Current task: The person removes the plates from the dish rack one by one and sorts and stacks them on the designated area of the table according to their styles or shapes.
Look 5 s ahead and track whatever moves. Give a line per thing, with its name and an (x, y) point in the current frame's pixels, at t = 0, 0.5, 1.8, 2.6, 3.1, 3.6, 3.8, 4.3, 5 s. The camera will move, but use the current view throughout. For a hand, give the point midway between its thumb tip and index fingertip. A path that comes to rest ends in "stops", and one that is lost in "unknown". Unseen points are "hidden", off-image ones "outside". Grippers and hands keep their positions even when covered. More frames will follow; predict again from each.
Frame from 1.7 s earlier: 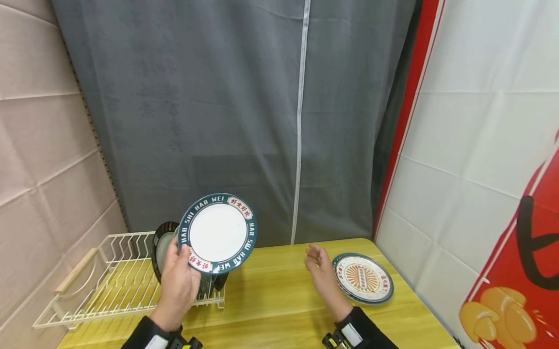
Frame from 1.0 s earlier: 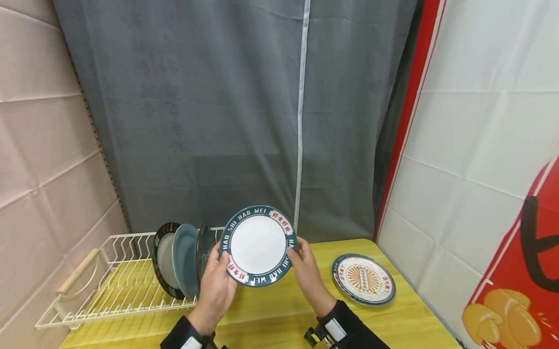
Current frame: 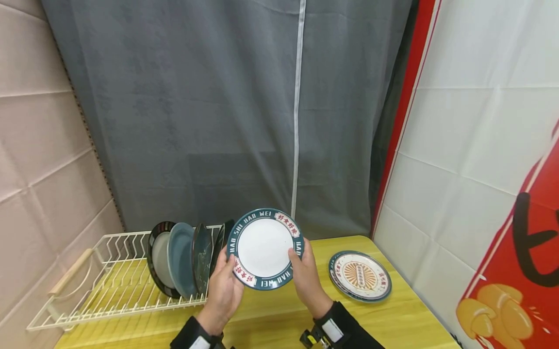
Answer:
white plate with teal lettered rim: (266, 249) (267, 249) (295, 242) (333, 249) (349, 256) (361, 265) (364, 268) (365, 271) (362, 274)
left hand: (233, 246) (235, 247) (215, 255) (195, 259) (184, 260) (168, 255) (163, 251) (152, 244) (154, 241)
right hand: (295, 241) (297, 241) (325, 238) (363, 250) (381, 262) (394, 272) (397, 276) (397, 283) (395, 285)

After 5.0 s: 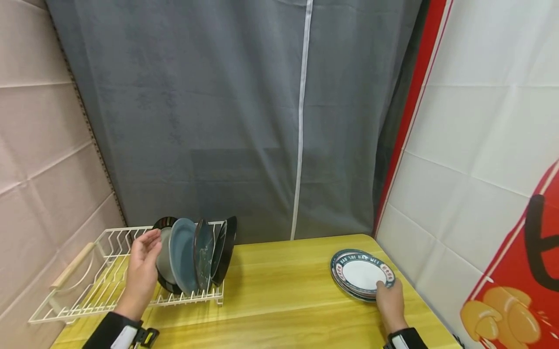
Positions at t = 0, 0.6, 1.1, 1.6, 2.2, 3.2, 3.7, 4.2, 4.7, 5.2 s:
cream plate with dark striped rim: (169, 255) (169, 255) (169, 255) (169, 255) (167, 255) (155, 240) (151, 237) (141, 232) (133, 218) (139, 212)
left hand: (155, 237) (148, 232) (142, 232) (147, 232) (149, 235) (127, 224) (118, 224) (105, 221) (93, 215) (99, 212)
right hand: (398, 285) (380, 280) (361, 283) (353, 284) (346, 287) (346, 285) (345, 285) (339, 278) (330, 271) (313, 260)

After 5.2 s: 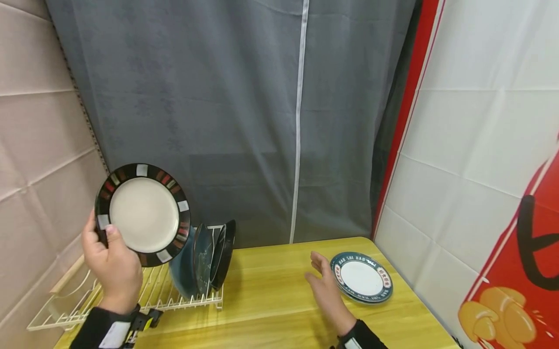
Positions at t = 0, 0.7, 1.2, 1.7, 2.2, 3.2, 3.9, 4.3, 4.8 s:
cream plate with dark striped rim: (142, 214) (191, 223) (221, 231) (248, 241) (263, 249) (271, 255) (281, 253) (286, 255) (289, 258)
left hand: (100, 216) (147, 217) (180, 222) (207, 230) (223, 237) (230, 243) (220, 248) (211, 249) (198, 251)
right hand: (312, 263) (300, 251) (298, 246) (301, 239) (301, 238) (309, 242) (320, 243) (324, 245) (327, 251)

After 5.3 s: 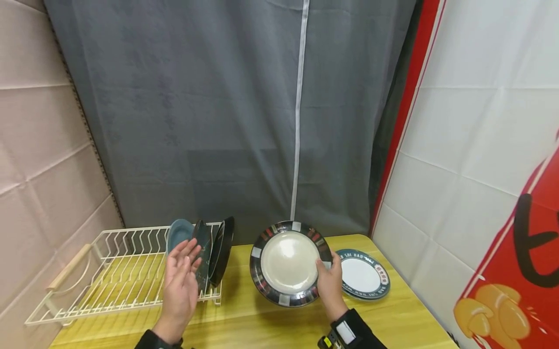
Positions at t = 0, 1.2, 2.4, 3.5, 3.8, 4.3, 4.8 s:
cream plate with dark striped rim: (291, 263) (288, 277) (287, 282) (284, 284) stops
left hand: (185, 250) (166, 256) (157, 257) (152, 260) (152, 261) (153, 257) (157, 257)
right hand: (327, 255) (320, 272) (316, 279) (317, 277) (319, 272) (312, 268) (307, 267)

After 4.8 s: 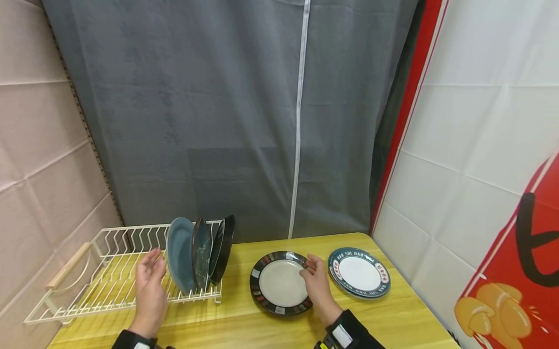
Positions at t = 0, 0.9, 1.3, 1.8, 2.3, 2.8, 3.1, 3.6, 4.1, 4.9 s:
plain blue-gray plate: (181, 255) (181, 255) (181, 254) (181, 254) (181, 254) (166, 239) (159, 234) (152, 224) (149, 217) (196, 223)
left hand: (157, 256) (165, 250) (170, 248) (169, 249) (168, 248) (146, 236) (137, 234) (128, 229) (125, 223) (166, 223)
right hand: (308, 265) (298, 265) (298, 266) (299, 267) (304, 266) (304, 267) (302, 265) (299, 260) (292, 253) (287, 246)

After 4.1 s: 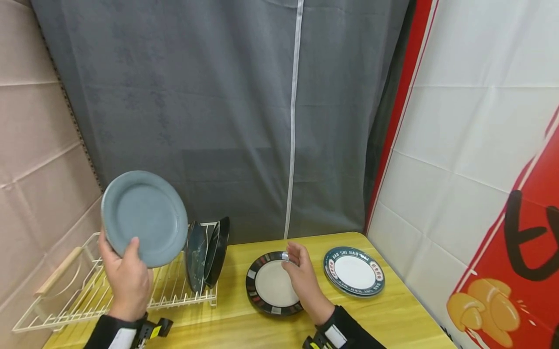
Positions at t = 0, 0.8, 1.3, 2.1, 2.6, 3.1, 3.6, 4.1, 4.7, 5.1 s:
plain blue-gray plate: (144, 219) (192, 224) (216, 229) (237, 241) (249, 246) (257, 251) (259, 252) (262, 252) (270, 246) (278, 245)
left hand: (119, 225) (161, 225) (185, 228) (204, 239) (213, 245) (223, 249) (225, 250) (227, 248) (221, 250) (215, 255)
right hand: (288, 253) (283, 247) (284, 240) (286, 235) (288, 235) (294, 239) (296, 241) (300, 242) (307, 240) (314, 241)

